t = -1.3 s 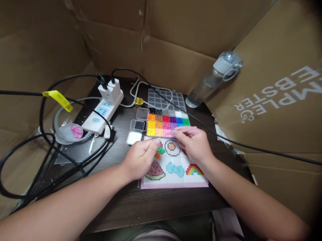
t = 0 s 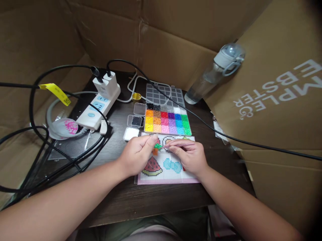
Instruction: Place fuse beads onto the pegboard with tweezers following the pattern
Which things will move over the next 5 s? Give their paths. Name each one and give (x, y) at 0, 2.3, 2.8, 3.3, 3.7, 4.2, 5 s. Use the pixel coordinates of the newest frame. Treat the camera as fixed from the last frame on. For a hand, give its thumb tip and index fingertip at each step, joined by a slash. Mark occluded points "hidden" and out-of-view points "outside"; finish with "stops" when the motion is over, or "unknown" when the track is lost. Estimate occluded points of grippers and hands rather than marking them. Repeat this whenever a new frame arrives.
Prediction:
pink tweezers: (176, 145) (177, 111) (177, 143) (176, 147) (175, 147) (177, 145) (166, 108)
right hand: (170, 147)/(167, 147) (173, 108)/(168, 112) (172, 146)/(169, 146) (168, 149)/(166, 148) (168, 149)/(165, 148) (171, 144)/(167, 145) (159, 106)/(158, 109)

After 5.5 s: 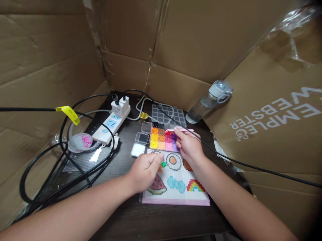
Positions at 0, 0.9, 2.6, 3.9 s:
pink tweezers: (173, 138) (179, 163) (177, 133) (178, 166)

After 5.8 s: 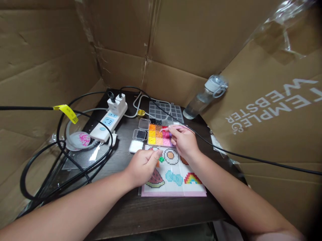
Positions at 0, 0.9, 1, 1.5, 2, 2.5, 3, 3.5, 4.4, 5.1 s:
pink tweezers: (172, 128) (175, 162) (175, 162) (175, 161) (175, 160) (176, 160) (175, 163) (177, 136) (172, 123) (176, 161)
left hand: (160, 151)/(158, 168) (161, 151)/(154, 169) (162, 151)/(154, 169) (162, 152)/(155, 170) (161, 152)/(154, 169) (162, 152)/(155, 169) (161, 151)/(153, 169) (161, 151)/(157, 168) (160, 151)/(156, 169) (161, 151)/(151, 169)
right hand: (169, 127)/(166, 131) (169, 162)/(167, 163) (169, 162)/(167, 163) (169, 162)/(167, 163) (168, 161)/(167, 162) (169, 162)/(167, 162) (169, 164)/(166, 164) (170, 137)/(167, 138) (168, 120)/(167, 124) (170, 161)/(167, 162)

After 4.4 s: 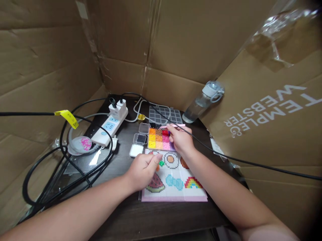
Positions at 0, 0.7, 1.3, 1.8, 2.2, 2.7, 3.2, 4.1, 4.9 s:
pink tweezers: (172, 127) (176, 164) (175, 164) (178, 155) (169, 128) (166, 126) (179, 142) (176, 163) (170, 139)
right hand: (167, 123)/(167, 127) (170, 164)/(167, 165) (169, 166)/(167, 165) (174, 154)/(171, 155) (161, 127)/(159, 129) (162, 123)/(159, 127) (172, 142)/(169, 144) (169, 165)/(166, 164) unknown

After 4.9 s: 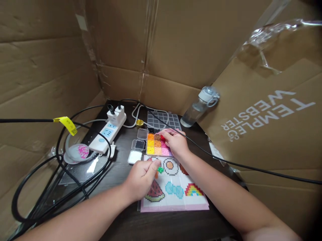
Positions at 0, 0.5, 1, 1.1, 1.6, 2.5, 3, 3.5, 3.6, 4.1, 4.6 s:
pink tweezers: (168, 144) (165, 131) (178, 157) (178, 167) (175, 168) (172, 140) (165, 133) (170, 138) (176, 149) (175, 168) (174, 168)

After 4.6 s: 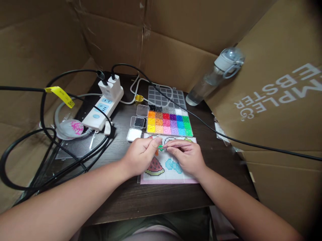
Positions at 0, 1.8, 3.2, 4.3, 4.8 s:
pink tweezers: (175, 147) (177, 118) (178, 141) hidden (178, 148)
right hand: (167, 147)/(165, 148) (172, 117)/(169, 121) (172, 140)/(169, 141) unknown

